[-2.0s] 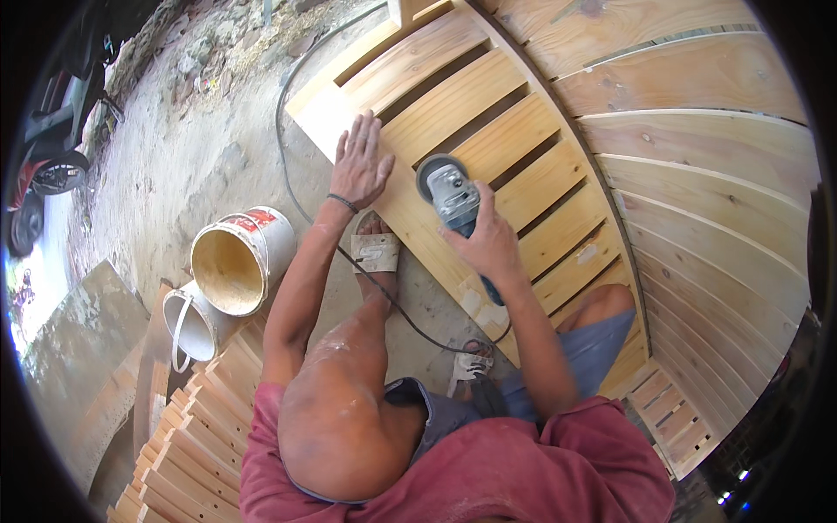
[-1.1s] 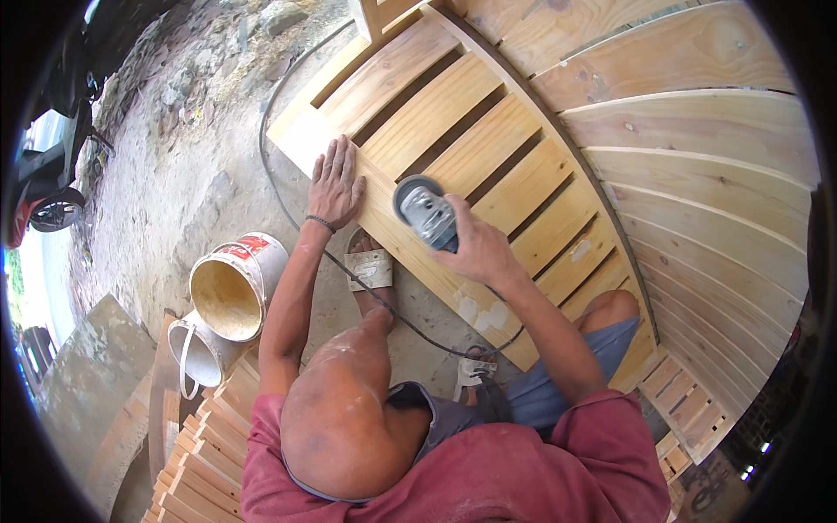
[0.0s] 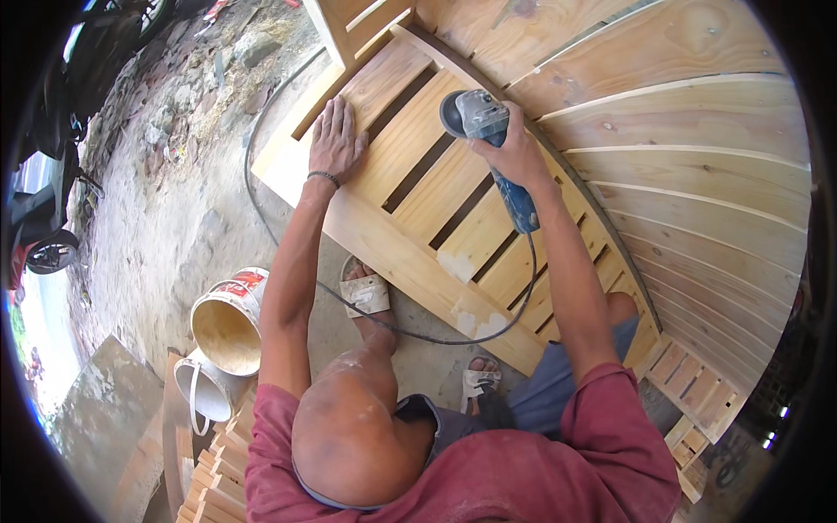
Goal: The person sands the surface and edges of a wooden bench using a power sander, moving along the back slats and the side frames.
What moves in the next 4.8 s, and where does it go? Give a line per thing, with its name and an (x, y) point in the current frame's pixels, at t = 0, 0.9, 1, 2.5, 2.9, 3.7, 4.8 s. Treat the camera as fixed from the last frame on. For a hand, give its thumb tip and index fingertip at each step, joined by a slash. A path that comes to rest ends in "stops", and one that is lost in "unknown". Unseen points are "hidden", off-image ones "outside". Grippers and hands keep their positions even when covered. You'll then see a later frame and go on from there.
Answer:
blue and grey power sander: (492, 133) (524, 141) (522, 138) (543, 176) (530, 198) (451, 294) (485, 322)
black power cord: (333, 294) (333, 294) (333, 294) (333, 294) (333, 294) (373, 346) (377, 394)
left hand: (363, 133)/(344, 102) (431, 153)/(426, 116) (429, 159)/(425, 123) (418, 261)/(416, 221) (395, 269)/(385, 233) (357, 319)/(350, 313) (332, 365)/(316, 374)
right hand: (471, 141)/(503, 104) (507, 136)/(548, 117) (507, 135)/(547, 117) (527, 175)/(565, 154) (516, 209)/(549, 175) (473, 309)/(448, 266) (500, 340)/(489, 299)

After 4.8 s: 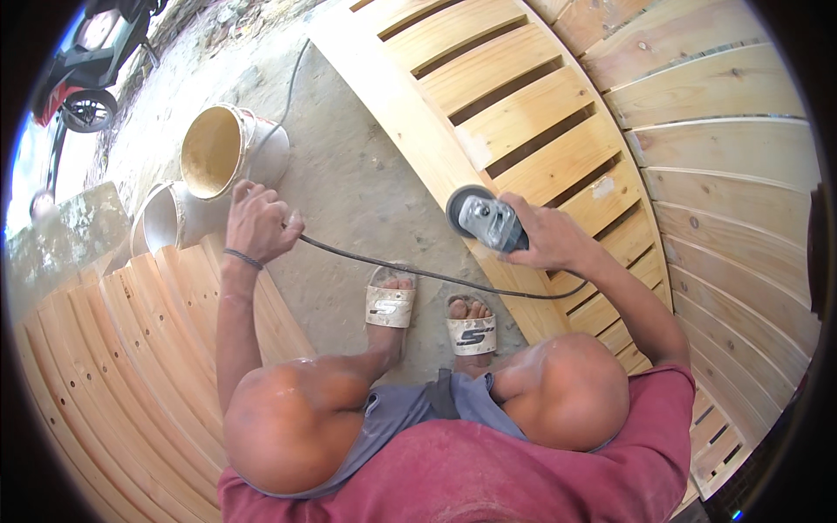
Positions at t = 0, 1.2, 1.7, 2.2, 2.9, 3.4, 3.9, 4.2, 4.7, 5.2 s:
blue and grey power sander: (493, 224) (468, 178) (534, 153) (542, 123) (614, 124) (550, 145) (590, 106) (620, 141) (558, 185) (585, 171)
black power cord: (333, 251) (357, 254) stops
left hand: (300, 214)/(279, 222) (384, 140)/(380, 103) (438, 140)/(443, 100) (429, 130)/(424, 88) unknown
right hand: (505, 254)/(503, 195) (473, 208)/(492, 149) (523, 176)/(554, 132) (529, 143)/(563, 106) (599, 112)/(638, 115) (536, 163)/(573, 131) (571, 105)/(611, 95) (606, 135)/(642, 132) (548, 214)/(583, 178) (569, 192)/(603, 163)

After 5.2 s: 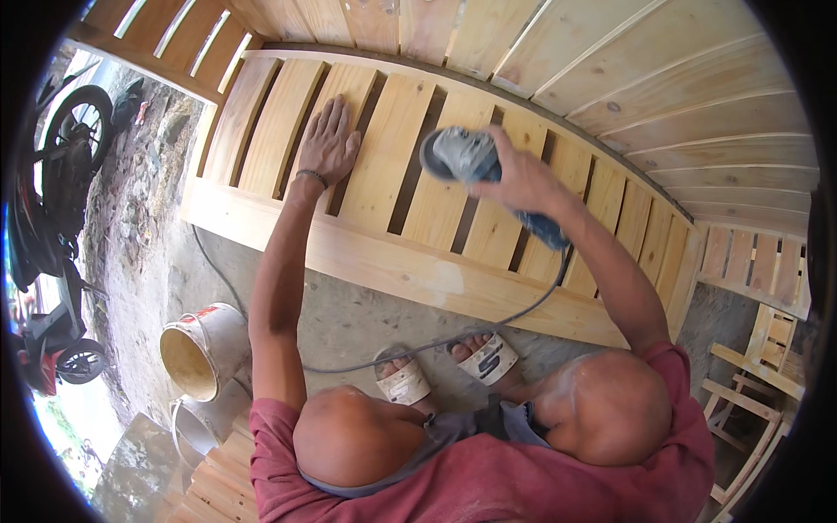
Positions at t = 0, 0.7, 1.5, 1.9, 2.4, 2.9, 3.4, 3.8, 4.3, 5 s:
blue and grey power sander: (472, 160) (530, 121) (454, 248) (447, 262) (506, 303) (472, 293) (457, 299) (458, 292) (501, 242) (549, 155)
left hand: (352, 131)/(341, 102) (349, 123)/(328, 96) (331, 159)/(308, 131) (327, 182)/(309, 152) (342, 245)/(329, 209) (358, 266)/(350, 227) (379, 276)/(373, 235) (368, 265)/(365, 225) (413, 280)/(407, 239) (456, 332)/(469, 300)
right hand: (470, 192)/(483, 135) (514, 131)/(542, 94) (472, 281)/(472, 217) (464, 293)/(464, 233) (508, 335)/(526, 278) (478, 327)/(493, 269) (469, 332)/(478, 271) (467, 325)/(480, 265) (499, 276)/(521, 218) (532, 165)/(565, 126)

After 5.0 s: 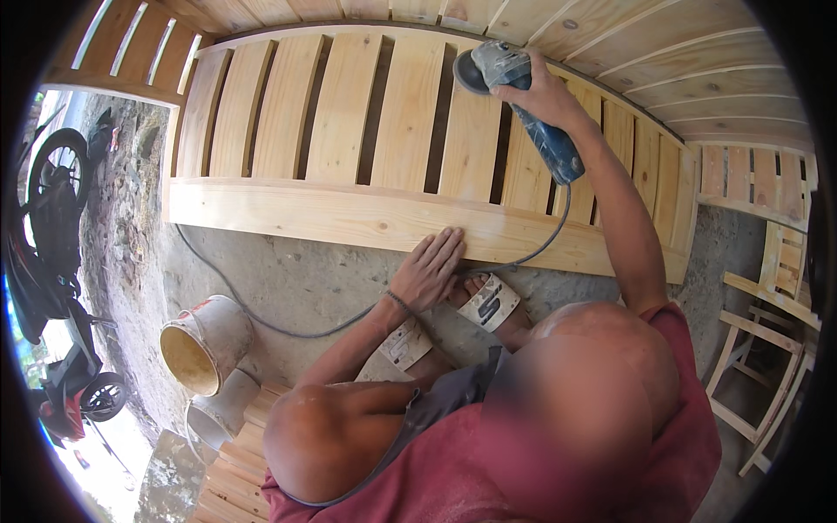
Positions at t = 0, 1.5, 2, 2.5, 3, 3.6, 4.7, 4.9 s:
blue and grey power sander: (513, 81) (560, 81) (517, 98) (491, 213) (547, 231) (513, 181) (590, 111) (598, 100)
black power cord: (340, 327) (364, 326) (364, 327) (360, 330) (368, 318) (368, 318) (342, 321) (357, 309)
left hand: (451, 280)/(458, 243) (455, 342)/(473, 320) (450, 350)/(473, 327) (434, 347)/(443, 335) (407, 230)/(402, 190) (396, 197)/(378, 154) (183, 228)/(182, 241) (208, 229)/(206, 237)
right hand: (496, 92)/(525, 52) (544, 78)/(575, 61) (510, 117)/(534, 72) (505, 249)/(507, 187) (546, 267)/(565, 209) (518, 216)/(529, 157) (584, 109)/(606, 92) (577, 97)/(599, 79)

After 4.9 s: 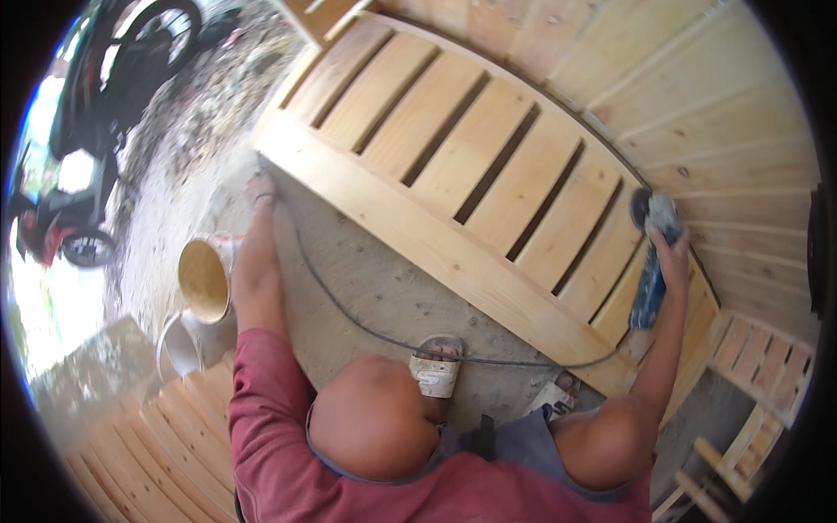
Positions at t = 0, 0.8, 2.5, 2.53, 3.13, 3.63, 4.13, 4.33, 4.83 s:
blue and grey power sander: (659, 233) (599, 285) (560, 343) (561, 346) (541, 340) (545, 332) (600, 369) (620, 378) (590, 347)
black power cord: (356, 322) (318, 329) (444, 339) stops
left hand: (251, 178)/(244, 185) (240, 206)/(243, 186) (376, 294)/(359, 261) (396, 285)/(386, 249) (410, 245)/(409, 208) (395, 246)/(384, 206) (489, 307)/(501, 265) (513, 318)/(531, 277) (504, 310)/(513, 266)
right hand: (644, 224)/(666, 213) (590, 315)/(620, 275) (556, 372)/(582, 327) (558, 375)/(585, 330) (537, 371)/(561, 323) (542, 367)/(573, 320) (586, 389)/(624, 362) (602, 387)/(637, 370) (584, 374)/(615, 334)

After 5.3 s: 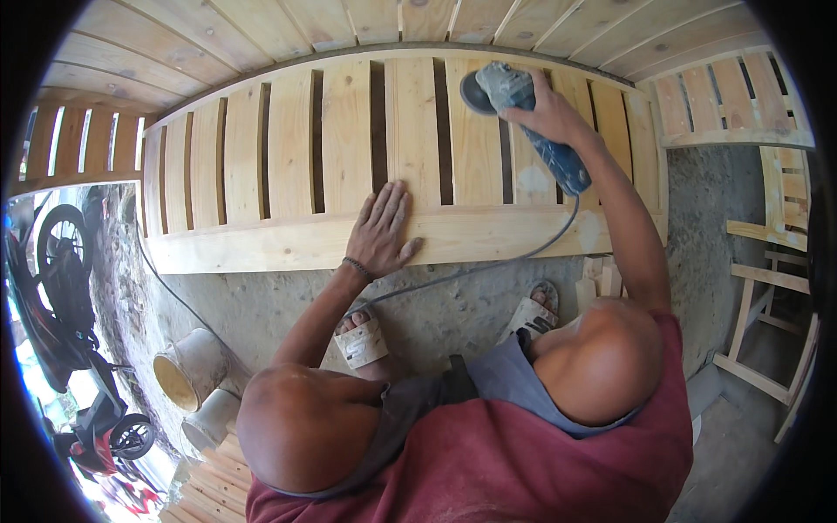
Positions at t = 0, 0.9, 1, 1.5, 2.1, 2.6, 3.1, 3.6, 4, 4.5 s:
blue and grey power sander: (515, 99) (497, 162) (500, 137) (457, 148) (451, 147) (423, 136) (450, 63) (505, 62) (567, 77) (464, 58)
left hand: (418, 239)/(403, 194) (412, 187)/(396, 148) (423, 193)/(406, 154) (377, 243)/(354, 207) (337, 238)/(310, 208) (384, 235)/(363, 195) (426, 199)/(406, 157) (424, 120)/(400, 81) (416, 81)/(393, 49) (360, 78)/(350, 52)
right hand: (503, 113)/(525, 70) (504, 191)/(514, 134) (501, 163)/(515, 108) (464, 179)/(472, 120) (457, 179)/(463, 118) (437, 164)/(438, 103) (438, 78)/(460, 36) (489, 69)/(523, 39) (548, 72)/(585, 63) (449, 68)/(485, 35)

